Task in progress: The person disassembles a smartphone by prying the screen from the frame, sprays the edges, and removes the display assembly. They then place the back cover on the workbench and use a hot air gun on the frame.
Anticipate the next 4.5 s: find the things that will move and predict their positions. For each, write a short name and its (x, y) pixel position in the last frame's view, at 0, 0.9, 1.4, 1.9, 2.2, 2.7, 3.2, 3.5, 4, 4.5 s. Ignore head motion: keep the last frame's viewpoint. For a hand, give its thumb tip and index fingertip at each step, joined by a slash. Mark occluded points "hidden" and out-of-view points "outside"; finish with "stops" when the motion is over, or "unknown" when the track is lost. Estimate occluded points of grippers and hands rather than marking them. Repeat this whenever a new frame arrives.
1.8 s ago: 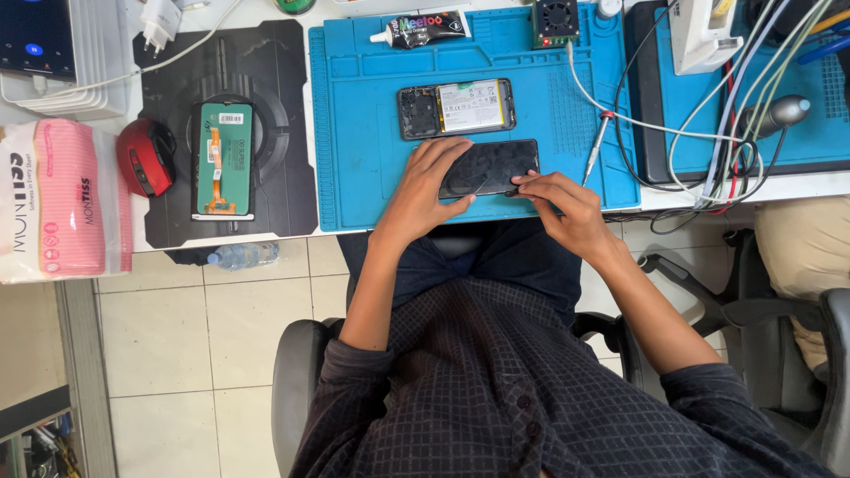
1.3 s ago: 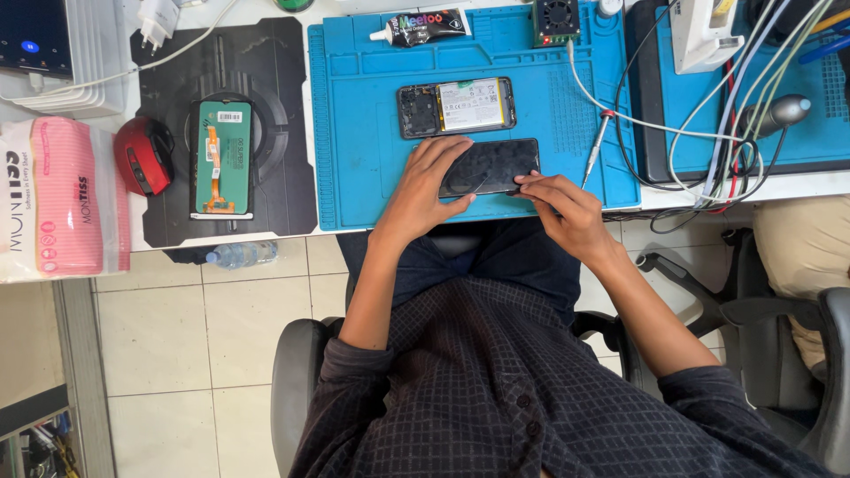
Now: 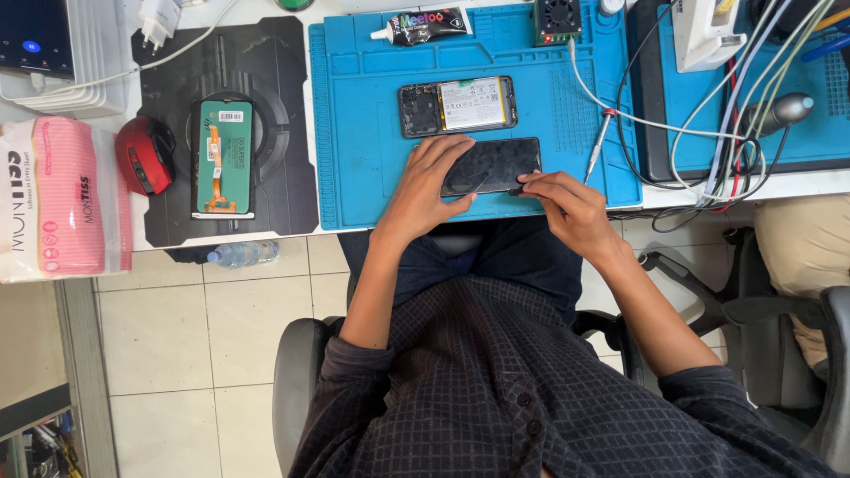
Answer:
thin metal pry tool: (515, 193) (511, 194) (508, 195) (507, 198) (504, 199) (507, 196) (502, 202) stops
right hand: (536, 190)/(527, 186) (536, 188)/(529, 181) (525, 205)/(519, 191) (522, 206)/(518, 194) (518, 205)/(515, 195) (524, 198)/(520, 187) (511, 207)/(507, 195) (513, 210)/(505, 195) (518, 206)/(513, 194) (512, 201)/(512, 193)

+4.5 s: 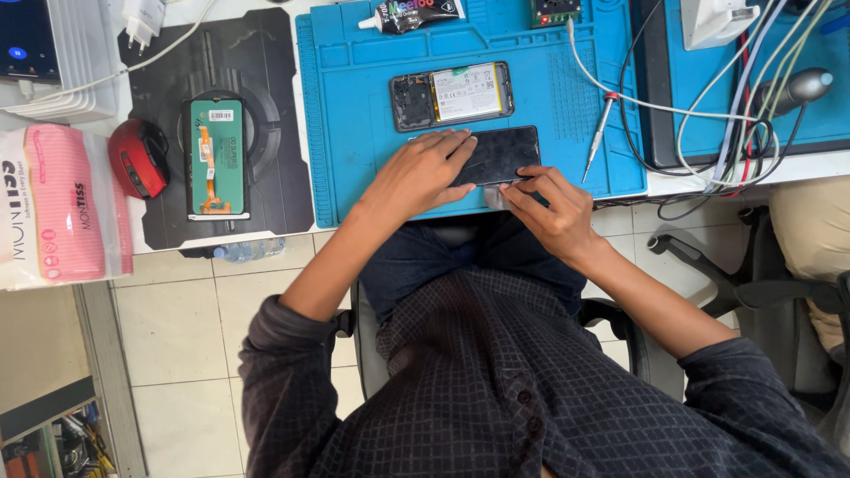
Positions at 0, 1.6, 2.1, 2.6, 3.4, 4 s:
black smartphone with screen: (489, 157) (459, 143) (458, 150) (453, 139) (470, 145) (469, 146)
thin metal pry tool: (495, 198) (492, 128) (467, 116) (486, 110) (509, 125) (530, 103)
orange and white plastic card: hidden hidden hidden outside (532, 109) (512, 123)
left hand: (471, 191)/(468, 140) (465, 170)/(454, 122) (472, 168)/(466, 147) (484, 150)/(453, 116) (499, 148)/(465, 115) (499, 145)/(469, 123)
right hand: (507, 194)/(507, 187) outside unknown

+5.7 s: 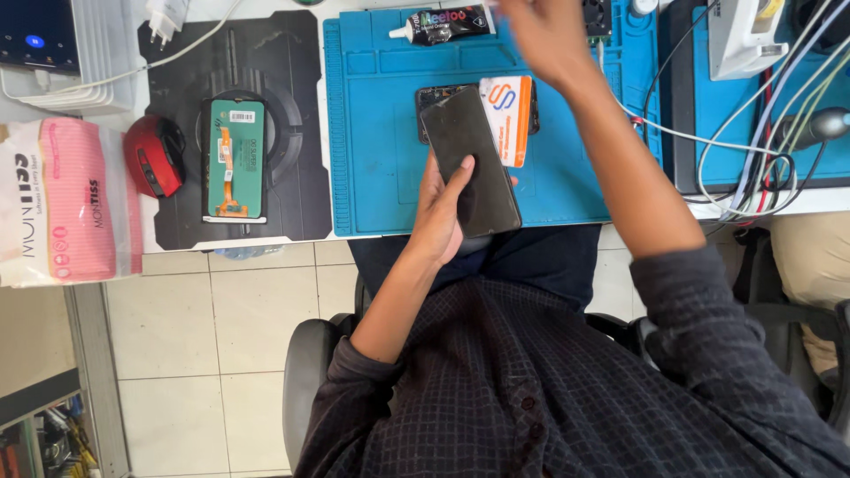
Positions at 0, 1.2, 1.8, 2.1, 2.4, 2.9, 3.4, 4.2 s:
black smartphone with screen: (470, 161) (479, 141) (476, 142) (465, 138) (462, 137) (461, 140) (457, 145) (457, 148)
orange and white plastic card: (506, 119) (549, 138) (558, 150) (558, 145) (560, 145) (561, 152) (555, 159) (553, 164)
left hand: (470, 157)/(469, 129) (495, 148)/(486, 118) (477, 135)/(496, 103) (437, 119)/(490, 107) (406, 131)/(481, 108) (400, 134)/(470, 106) (395, 139)/(465, 112) (394, 144)/(463, 113)
right hand: outside/(501, 20) (529, 166)/(530, 141) (539, 174)/(537, 159) (538, 164)/(536, 150) (540, 164)/(536, 156) (538, 168)/(533, 163) (536, 170)/(533, 165) (530, 175)/(528, 171)

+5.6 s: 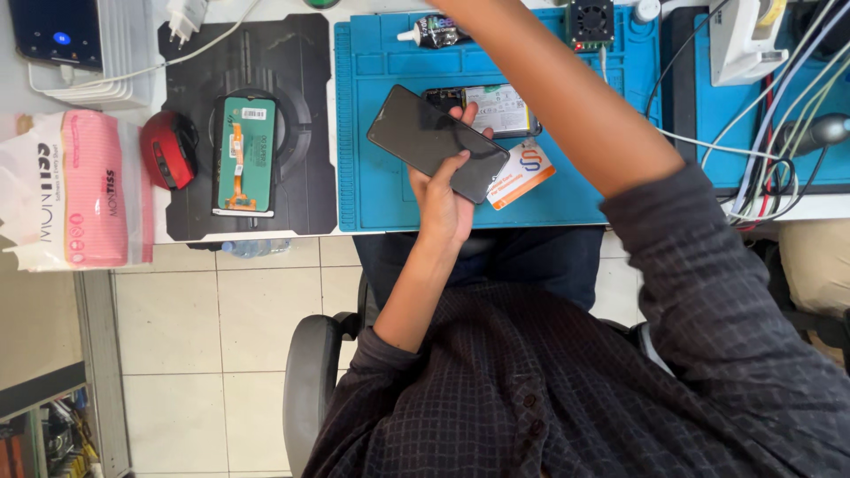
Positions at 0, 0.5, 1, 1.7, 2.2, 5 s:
orange and white plastic card: (521, 173) (508, 166) (517, 150) (535, 133) (537, 132) (516, 133)
green spray can: (320, 3) (469, 37) (641, 78) (581, 248) (585, 246) outside
left hand: (466, 153)/(439, 110) (447, 141)/(433, 102) (448, 137)/(446, 105) (451, 113)/(454, 103) (452, 112)/(458, 103) (425, 123)/(433, 88)

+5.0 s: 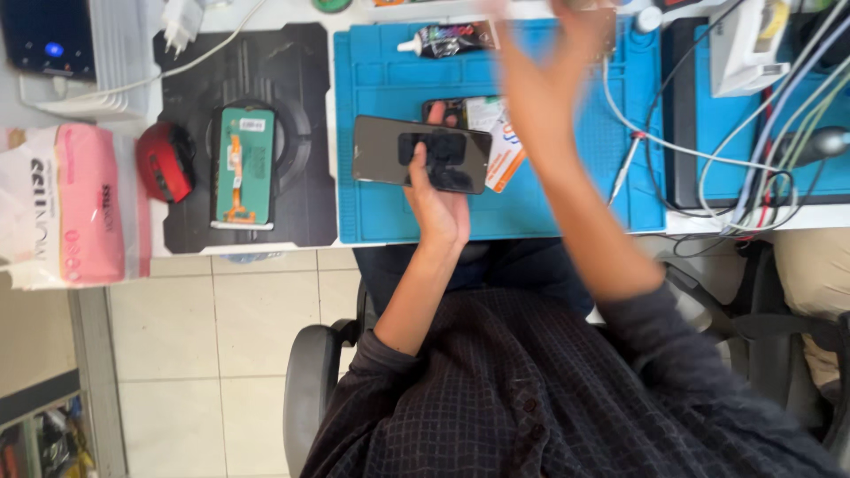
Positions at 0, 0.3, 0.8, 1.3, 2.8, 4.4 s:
black smartphone with screen: (422, 154) (433, 157) (489, 173) (492, 189) (481, 182) (474, 180)
orange and white plastic card: (506, 150) (524, 145) (541, 94) (509, 101) (533, 114) (519, 116)
left hand: (417, 143)/(423, 108) (420, 150)/(438, 113) (354, 179)/(433, 126) (510, 162)/(505, 125) (489, 147)/(487, 131) (477, 147)/(473, 139)
right hand: (499, 18)/(552, 2) (494, 170)/(502, 149) (537, 143)/(531, 129) (510, 107)/(507, 104) (531, 115)/(526, 114) unknown

